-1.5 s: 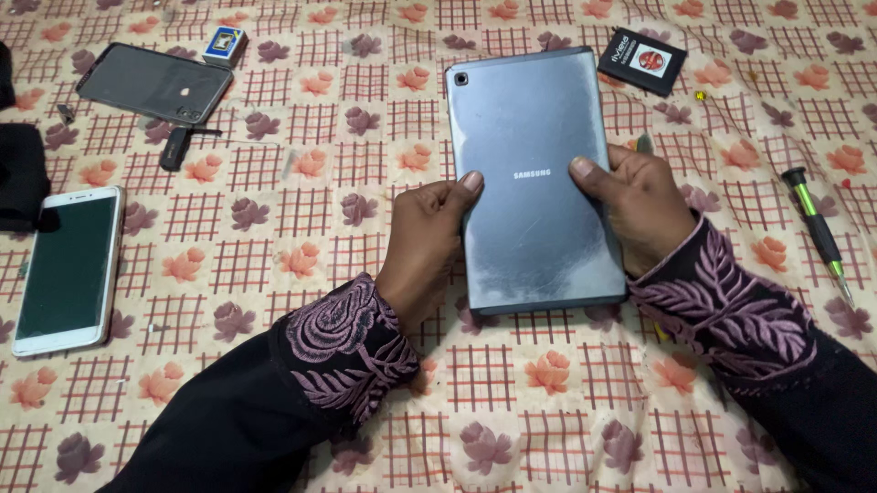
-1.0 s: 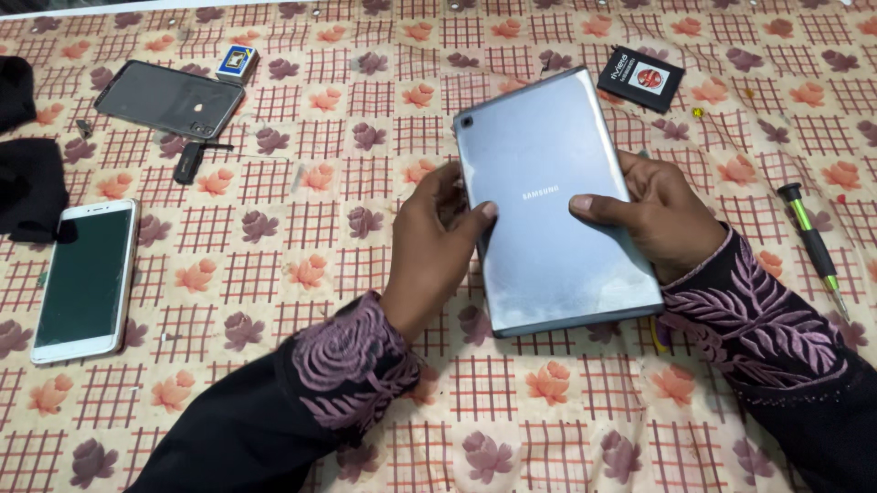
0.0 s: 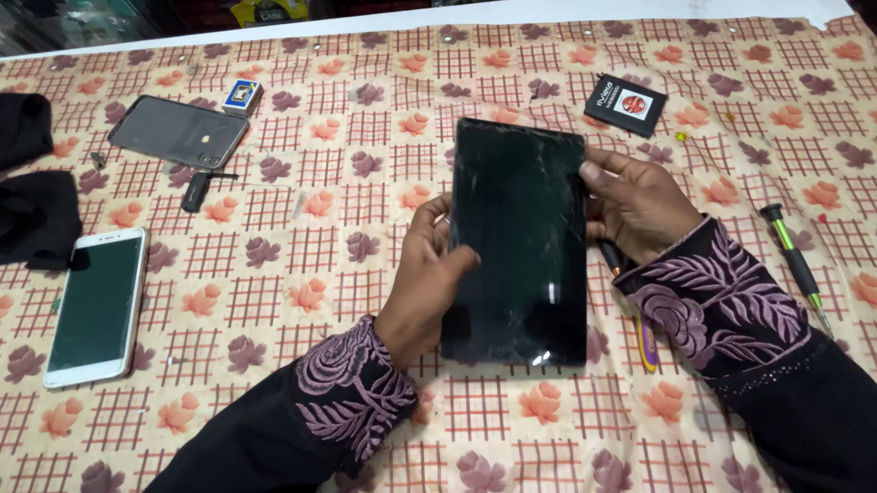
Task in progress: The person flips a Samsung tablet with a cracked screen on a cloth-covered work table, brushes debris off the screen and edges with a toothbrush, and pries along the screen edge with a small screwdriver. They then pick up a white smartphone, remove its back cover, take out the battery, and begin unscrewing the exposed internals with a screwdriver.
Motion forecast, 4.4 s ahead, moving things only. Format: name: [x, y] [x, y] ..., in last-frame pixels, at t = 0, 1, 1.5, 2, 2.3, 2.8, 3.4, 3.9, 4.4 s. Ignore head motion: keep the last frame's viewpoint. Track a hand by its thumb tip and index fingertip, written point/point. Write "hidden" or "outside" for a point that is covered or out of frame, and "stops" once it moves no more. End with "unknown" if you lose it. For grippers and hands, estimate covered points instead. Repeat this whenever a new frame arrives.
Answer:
Samsung tablet with cracked screen: [517, 244] [508, 299] [516, 301] [506, 289] [498, 269] [508, 269] [513, 268] stops
yellow and purple toothbrush: [645, 333] [645, 333] [645, 333] [645, 333] [645, 272] [696, 143] [538, 197] [506, 166] [495, 156]
left hand: [474, 253]/[465, 197] [483, 232]/[465, 190] [441, 195]/[475, 209] [425, 186]/[458, 200] [455, 204]/[458, 187] [424, 181]/[461, 179] [391, 175]/[466, 175] [408, 173]/[474, 173] [476, 207]/[473, 179]
right hand: [590, 167]/[570, 156] [555, 222]/[545, 193] [562, 218]/[550, 184] [654, 260]/[686, 254] [654, 246]/[674, 253] [721, 140]/[707, 126] [595, 229]/[571, 218] [551, 177]/[529, 166] [540, 162]/[514, 148]

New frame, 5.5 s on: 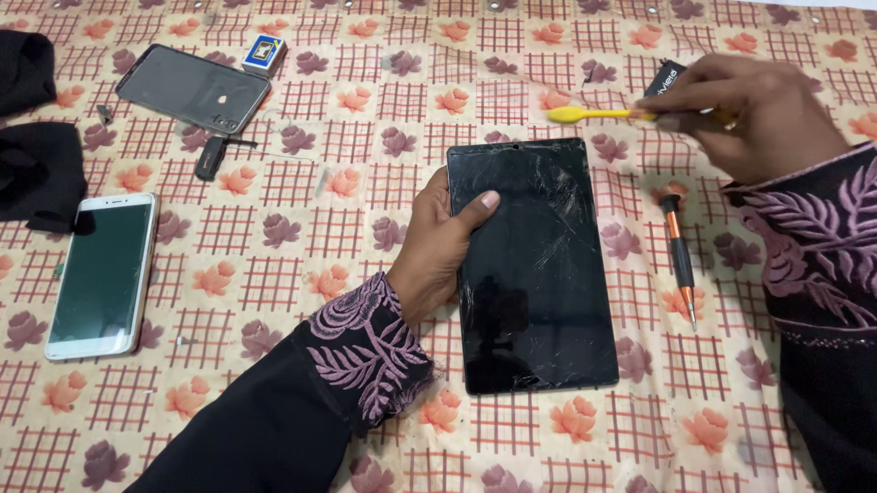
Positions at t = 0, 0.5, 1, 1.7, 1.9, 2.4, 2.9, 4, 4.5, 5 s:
Samsung tablet with cracked screen: [532, 263] [531, 263] [535, 261] [542, 261] [544, 257] [546, 253] [552, 255] [543, 265] [545, 231] [542, 226]
yellow and purple toothbrush: [655, 116] [666, 130] [664, 172] [588, 245] [577, 230] [597, 341] [638, 405] [667, 467] [716, 407] [808, 362]
left hand: [496, 197]/[494, 169] [497, 196]/[498, 168] [488, 183]/[495, 164] [447, 156]/[502, 154] [443, 150]/[520, 153] [513, 179]/[495, 152] [504, 177]/[450, 130] [505, 171]/[455, 142] [535, 321]/[576, 270] [538, 308]/[532, 278]
right hand: [660, 134]/[647, 117] [686, 136]/[667, 120] [683, 186]/[661, 181] [620, 243]/[596, 239] [595, 254]/[574, 246] [635, 335]/[595, 335] [690, 417]/[647, 390] [630, 405]/[619, 369] [630, 344]/[647, 311] [790, 337]/[784, 307]

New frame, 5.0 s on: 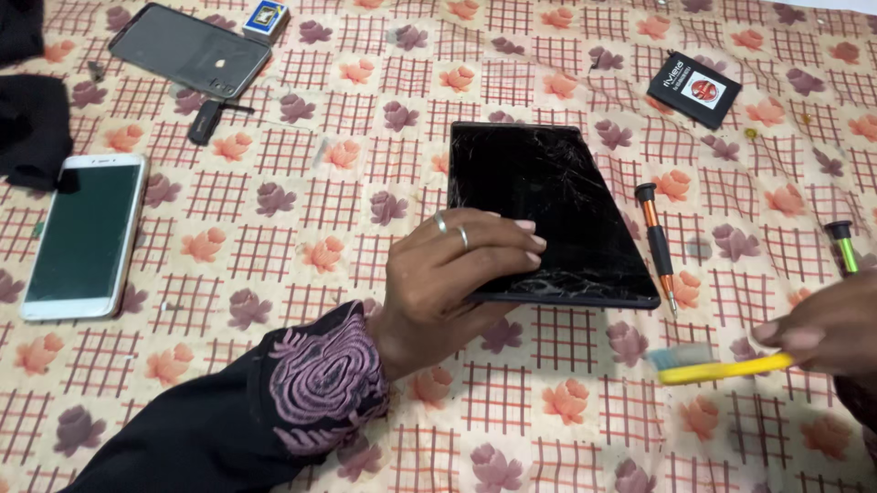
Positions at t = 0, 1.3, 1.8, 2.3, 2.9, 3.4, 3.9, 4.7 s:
yellow and purple toothbrush: [795, 359] [789, 363] [787, 375] [709, 352] [691, 357] [613, 390] [735, 249] [742, 255]
orange and black screwdriver: [658, 246] [658, 246] [658, 246] [658, 246] [658, 246] [658, 246] [658, 246] [726, 438]
left hand: [533, 293]/[529, 261] [532, 333]/[543, 289] [524, 340]/[546, 291] [516, 330]/[547, 288] [525, 325]/[551, 285] [530, 311]/[548, 279] [515, 333]/[539, 284] [522, 334]/[540, 283]
right hand: [776, 338]/[772, 308] [778, 374]/[757, 360] [815, 387]/[780, 366] [733, 376]/[695, 347] [733, 381]/[708, 348] [698, 404]/[653, 372] [737, 253]/[746, 241] [730, 446]/[718, 415]

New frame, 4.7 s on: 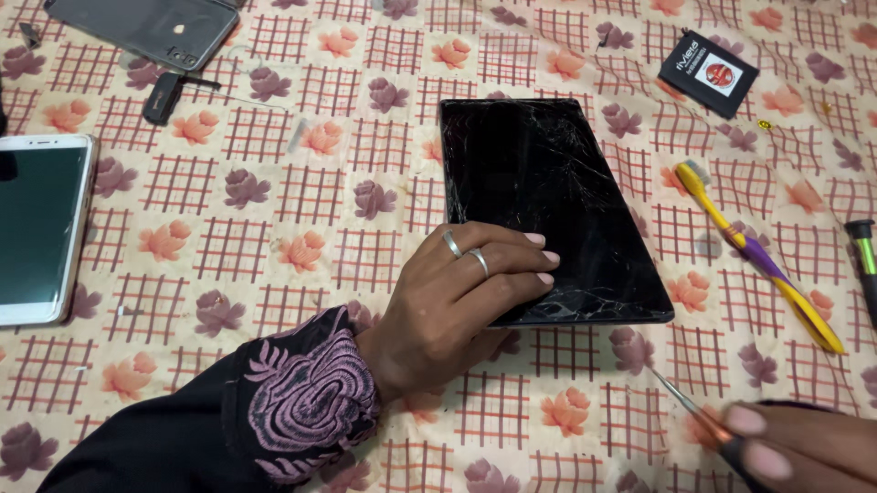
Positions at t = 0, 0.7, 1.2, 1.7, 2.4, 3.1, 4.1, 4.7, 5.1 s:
Samsung tablet with cracked screen: [543, 208] [548, 209] [547, 204] [547, 205] [540, 199] [529, 199] stops
orange and black screwdriver: [737, 452] [677, 428] [691, 415] [675, 418] [685, 409] [647, 393] [649, 395] [650, 391] [661, 392]
left hand: [518, 332]/[540, 282] [528, 319]/[552, 285] [524, 327]/[546, 280] [527, 322]/[547, 281] [517, 311]/[535, 273] [502, 305]/[524, 272] [495, 298]/[520, 270] [503, 297]/[522, 271] [504, 299]/[522, 271]
right hand: [727, 444]/[716, 413] [706, 419]/[701, 381] [717, 433]/[706, 412] [686, 430]/[712, 411] [705, 457]/[721, 440] [647, 447]/[633, 408] [654, 446]/[644, 419] [668, 434]/[659, 422] [664, 424]/[653, 407]

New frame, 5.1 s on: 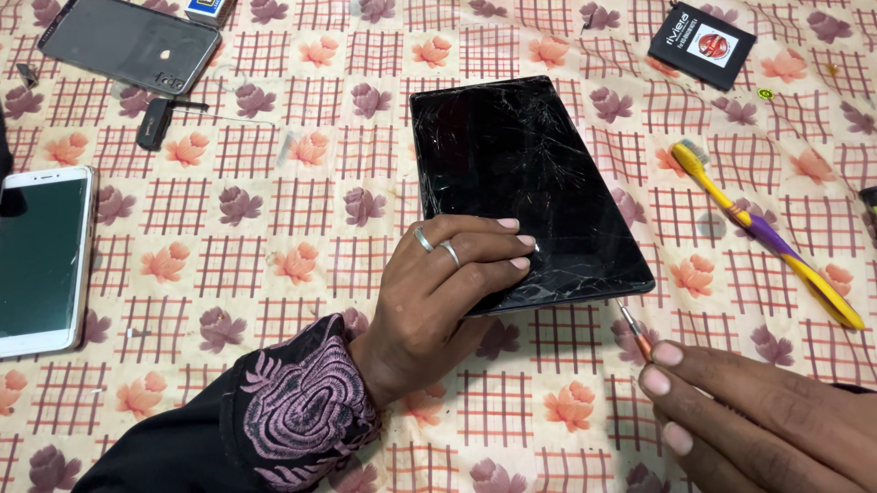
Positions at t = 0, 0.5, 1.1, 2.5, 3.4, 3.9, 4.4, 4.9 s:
orange and black screwdriver: [663, 382] [665, 388] [686, 388] [684, 378] [675, 398] [634, 395] [624, 387] [586, 422]
left hand: [506, 295]/[519, 266] [506, 297]/[520, 267] [502, 303]/[517, 266] [510, 306]/[520, 265] [510, 300]/[522, 265] [519, 322]/[536, 273] [523, 315]/[539, 273] [524, 325]/[543, 276]
right hand: [678, 412]/[664, 396] [656, 397]/[654, 387] [698, 428]/[688, 413] [705, 423]/[703, 417] [691, 430]/[656, 369] [650, 437]/[629, 398] [652, 439]/[631, 403] [614, 445]/[601, 415]

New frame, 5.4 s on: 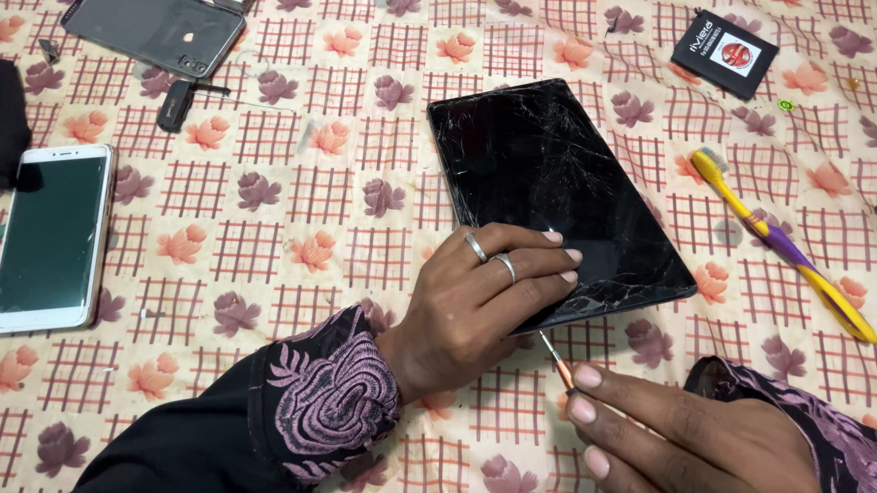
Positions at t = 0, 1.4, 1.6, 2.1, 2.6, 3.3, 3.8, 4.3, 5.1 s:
orange and black screwdriver: [585, 414] [584, 399] [585, 404] [592, 420] [653, 432] [621, 400] [666, 418] [657, 409] [645, 404]
left hand: [547, 310]/[568, 275] [558, 310]/[572, 281] [555, 310]/[572, 279] [550, 306]/[570, 278] [524, 330]/[554, 280] [532, 327]/[556, 280] [529, 323]/[552, 280] [528, 326]/[550, 282] [528, 317]/[545, 276]
right hand: [606, 436]/[593, 418] [611, 420]/[606, 388] [623, 440]/[609, 394] [610, 442]/[602, 411] [672, 437]/[651, 397] [635, 436]/[629, 387] [696, 426]/[681, 384] [684, 414]/[682, 367] [668, 430]/[654, 378]

